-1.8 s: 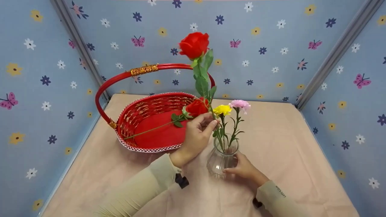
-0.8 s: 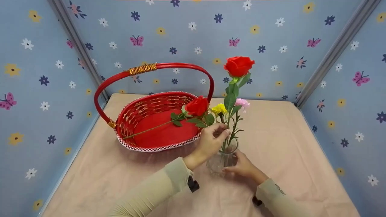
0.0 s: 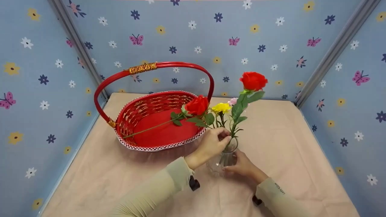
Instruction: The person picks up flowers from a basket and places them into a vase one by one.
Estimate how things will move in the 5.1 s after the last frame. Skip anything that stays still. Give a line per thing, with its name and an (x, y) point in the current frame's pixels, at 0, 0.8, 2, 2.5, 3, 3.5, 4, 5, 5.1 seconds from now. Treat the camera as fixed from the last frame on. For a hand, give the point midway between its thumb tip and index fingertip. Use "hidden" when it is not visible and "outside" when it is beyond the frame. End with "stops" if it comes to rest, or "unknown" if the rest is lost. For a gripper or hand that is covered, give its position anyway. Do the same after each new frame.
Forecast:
red rose: (237, 113) (240, 125) stops
left hand: (226, 134) (226, 135) (216, 138) (206, 137) (196, 136) (181, 135) (173, 133) (166, 124) (165, 123)

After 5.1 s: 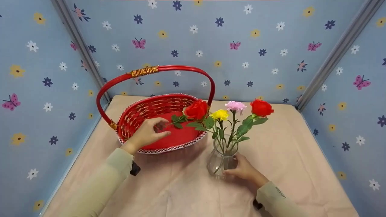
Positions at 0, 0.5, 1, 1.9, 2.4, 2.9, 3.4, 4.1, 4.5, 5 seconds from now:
pale green rose: (168, 125) (168, 125) (168, 125) (168, 125) (168, 125) (166, 124) (166, 121) (168, 115) (170, 111) (177, 109)
left hand: (166, 126) (160, 123) (157, 123) (154, 125) (153, 126) (152, 126) (151, 124) (153, 119) (156, 116) (162, 116)

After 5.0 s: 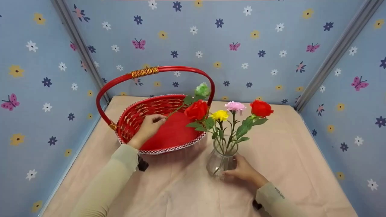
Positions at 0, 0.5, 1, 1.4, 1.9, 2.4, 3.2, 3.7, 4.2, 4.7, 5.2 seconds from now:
pale green rose: (177, 110) (183, 115) (188, 117) (189, 115) (186, 110) (175, 102) (170, 98) (176, 94) (188, 90) (204, 88) (220, 88)
left hand: (162, 116) (169, 123) (176, 127) (179, 128) (178, 126) (172, 121) (173, 118) (179, 116) (190, 111) (203, 110) (219, 112)

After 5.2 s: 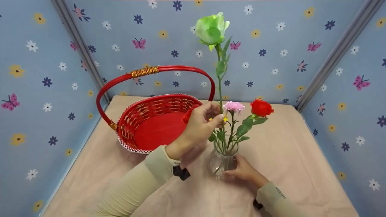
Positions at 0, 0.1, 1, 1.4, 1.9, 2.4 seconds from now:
pale green rose: (220, 88) (224, 89) (235, 105) (236, 112) (243, 120) (246, 124)
left hand: (219, 112) (222, 113) (229, 124) (229, 129) (230, 135) (231, 139)

